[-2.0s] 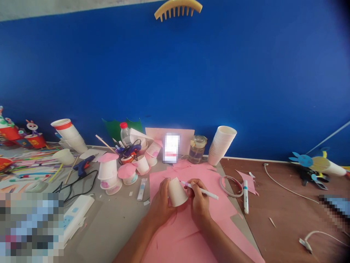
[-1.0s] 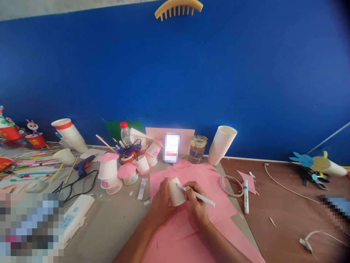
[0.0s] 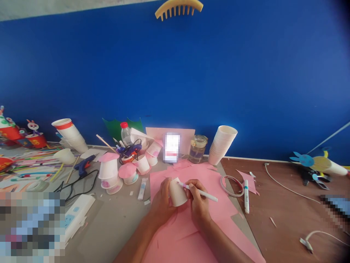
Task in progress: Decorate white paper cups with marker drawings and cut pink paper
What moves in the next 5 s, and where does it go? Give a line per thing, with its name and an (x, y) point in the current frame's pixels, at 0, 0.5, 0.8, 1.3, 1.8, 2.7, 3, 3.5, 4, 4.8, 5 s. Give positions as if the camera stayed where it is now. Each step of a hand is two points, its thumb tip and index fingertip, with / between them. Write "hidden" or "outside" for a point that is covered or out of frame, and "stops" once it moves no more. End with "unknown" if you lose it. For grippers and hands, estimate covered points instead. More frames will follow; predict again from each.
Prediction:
white paper cup: (178, 192) (178, 192) (178, 192) (176, 190) (175, 187) (174, 187) (174, 186) (175, 185) (180, 182) stops
white marker with pink tip: (200, 192) (202, 189) (201, 190) (192, 190) (185, 192) (182, 192) (182, 192) (183, 191) (189, 190) stops
left hand: (176, 200)/(171, 179) (177, 201)/(172, 178) (176, 201)/(172, 178) (177, 200)/(168, 177) (174, 196)/(167, 175) (170, 196)/(166, 177) (172, 196)/(167, 177) (173, 195)/(166, 175) (167, 192)/(166, 177) (167, 194)/(170, 186) (166, 193)/(168, 182)
right hand: (190, 183)/(187, 187) (192, 181)/(189, 185) (192, 181)/(188, 185) (184, 184)/(182, 177) (175, 192)/(181, 176) (174, 192)/(180, 177) (174, 192)/(179, 177) (176, 191)/(181, 176) (181, 188)/(188, 174) stops

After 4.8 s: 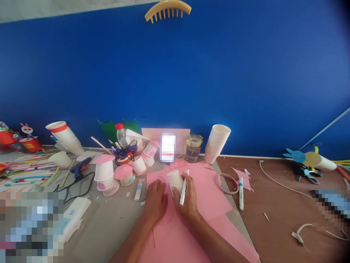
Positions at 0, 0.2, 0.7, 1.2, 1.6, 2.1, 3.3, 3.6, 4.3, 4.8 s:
white paper cup: (175, 182) (175, 183) (175, 182) (168, 189) stops
white marker with pink tip: (184, 188) (183, 189) (183, 188) (181, 197) (180, 194) (187, 192) (188, 199) (189, 192) (187, 192) (186, 194)
left hand: (163, 194)/(167, 186) (163, 193)/(165, 182) (169, 195)/(164, 177) (167, 192)/(161, 177) (168, 192)/(158, 176) (168, 190)/(159, 175) (165, 190)/(162, 177) (169, 190)/(161, 176) stops
right hand: (176, 187)/(183, 173) (176, 187)/(182, 174) (176, 188)/(182, 174) (173, 195)/(177, 180) (172, 195)/(176, 180) (179, 190)/(181, 178) (177, 192)/(175, 190) (178, 191)/(176, 192) (176, 192)/(174, 193) (175, 193)/(172, 193)

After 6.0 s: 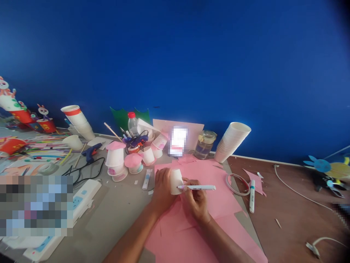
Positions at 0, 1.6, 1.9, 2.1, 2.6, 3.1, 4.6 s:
white marker with pink tip: (197, 187) hidden (200, 179) (203, 180) (214, 182) (206, 187) (188, 186)
left hand: (179, 184)/(174, 171) (176, 187)/(170, 169) (174, 185)/(170, 170) (175, 185)/(170, 169) (175, 186)/(172, 170) (175, 185)/(170, 168) (173, 181)/(168, 167)

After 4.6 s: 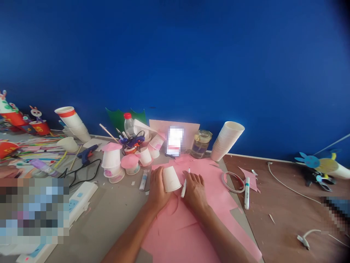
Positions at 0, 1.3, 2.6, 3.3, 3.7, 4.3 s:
white paper cup: (171, 179) (177, 186) (174, 181) (171, 179) stops
white marker with pink tip: (185, 185) (203, 182) (203, 188) (197, 195) stops
left hand: (170, 181)/(165, 167) (182, 196)/(172, 171) (172, 185)/(167, 168) (168, 181)/(165, 167) stops
right hand: (186, 185)/(183, 173) (196, 173)/(197, 168) (198, 179)/(196, 169) (190, 186)/(181, 185) stops

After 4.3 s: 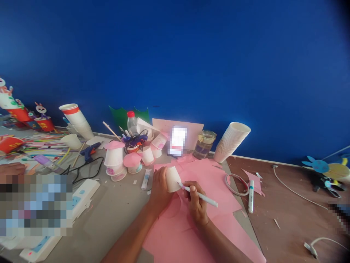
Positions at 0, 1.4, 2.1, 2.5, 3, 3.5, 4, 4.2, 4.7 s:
white paper cup: (173, 179) (173, 179) (174, 180) (174, 180) (174, 179) (174, 180) (180, 184) (184, 191) (189, 181)
white marker with pink tip: (199, 195) (199, 195) (199, 195) (199, 196) (201, 194) (202, 188) (202, 183) (197, 183) (205, 180)
left hand: (170, 182)/(167, 167) (171, 182)/(168, 168) (174, 182)/(169, 168) (174, 182)/(169, 168) (175, 182)/(169, 167) (172, 183)/(169, 168) (179, 191)/(176, 172) (182, 196)/(180, 174) (162, 183)/(168, 172)

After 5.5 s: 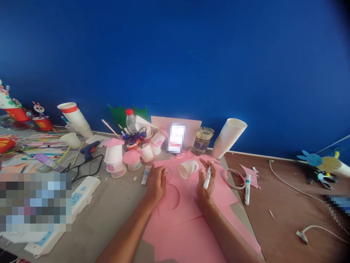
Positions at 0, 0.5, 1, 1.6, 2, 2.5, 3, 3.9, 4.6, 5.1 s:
white marker with pink tip: (208, 178) (194, 188) (193, 185) (188, 182) (182, 186) (184, 192) (183, 182) hidden (150, 182) (150, 182)
left hand: (164, 173)/(167, 170) (166, 175)/(170, 173) (170, 178)/(174, 177) (163, 167)/(169, 168) (162, 167)/(173, 169) (164, 169)/(177, 174) (154, 163)/(164, 165) (164, 171)/(164, 176) (174, 181)/(176, 183) (171, 179)/(174, 182)
right hand: (201, 169)/(205, 161) (192, 181)/(181, 181) (191, 177)/(182, 181) (187, 175)/(181, 183) (177, 180)/(175, 188) (179, 183)/(174, 193) (179, 177)/(174, 183) (192, 172)/(191, 164) (202, 170)/(201, 164) (191, 173)/(192, 163)

